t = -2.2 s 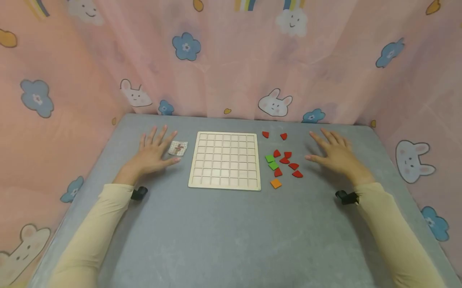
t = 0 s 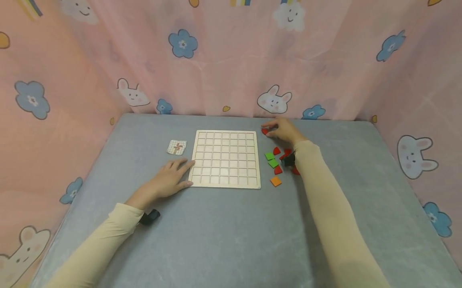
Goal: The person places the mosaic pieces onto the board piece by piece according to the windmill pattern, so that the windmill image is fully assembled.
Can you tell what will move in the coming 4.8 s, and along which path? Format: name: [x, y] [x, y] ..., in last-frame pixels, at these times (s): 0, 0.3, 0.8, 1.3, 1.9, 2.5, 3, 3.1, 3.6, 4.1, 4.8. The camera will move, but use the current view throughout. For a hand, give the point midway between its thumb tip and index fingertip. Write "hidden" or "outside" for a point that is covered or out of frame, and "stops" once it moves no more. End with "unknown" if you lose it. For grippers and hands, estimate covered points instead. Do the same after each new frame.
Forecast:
red quarter-circle mosaic piece: [265, 131] [265, 131] [265, 131] [266, 132] [266, 133] [266, 130] [256, 129] [252, 129] [237, 133] [229, 137] [226, 141]
right hand: [271, 130] [270, 130] [270, 131] [273, 132] [274, 132] [274, 130] [264, 129] [261, 130] [246, 133] [238, 137] [234, 140]

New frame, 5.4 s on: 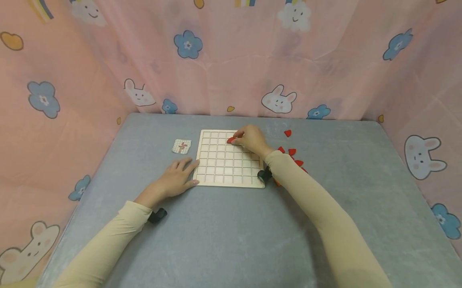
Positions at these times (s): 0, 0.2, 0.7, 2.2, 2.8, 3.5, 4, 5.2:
right hand: [239, 140] [239, 140] [238, 141] [242, 138] [286, 121] [295, 130] [286, 144] [286, 149]

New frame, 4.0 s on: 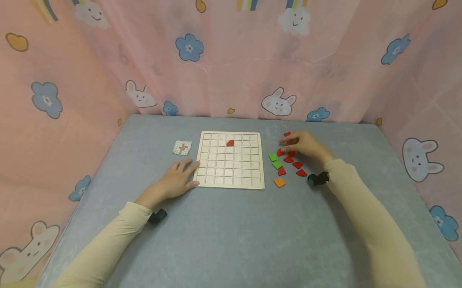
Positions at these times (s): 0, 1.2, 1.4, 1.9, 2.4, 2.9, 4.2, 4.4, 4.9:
red quarter-circle mosaic piece: [280, 153] [280, 151] [280, 150] [279, 150] [277, 149] [260, 147] [230, 148] stops
right hand: [286, 146] [286, 151] [287, 151] [288, 152] [286, 150] [268, 148] [239, 148] stops

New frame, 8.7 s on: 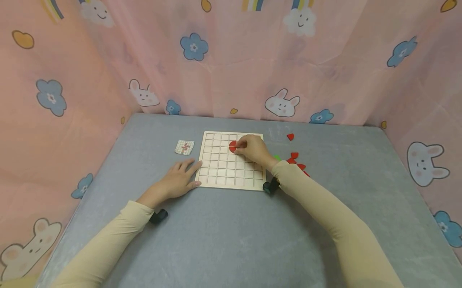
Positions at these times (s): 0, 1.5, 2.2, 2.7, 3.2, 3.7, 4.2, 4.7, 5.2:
right hand: [242, 150] [281, 138] [304, 152] [302, 155] stops

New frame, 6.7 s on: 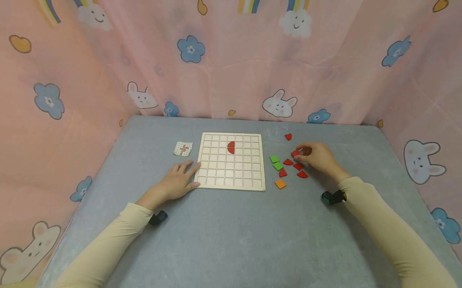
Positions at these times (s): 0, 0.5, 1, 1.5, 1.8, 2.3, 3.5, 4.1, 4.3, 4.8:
red quarter-circle mosaic piece: [295, 153] [292, 151] [289, 151] [284, 149] [282, 149] [275, 149] [256, 151] [243, 150] stops
right hand: [301, 154] [298, 152] [295, 152] [290, 150] [287, 150] [278, 150] [259, 153] [247, 151] stops

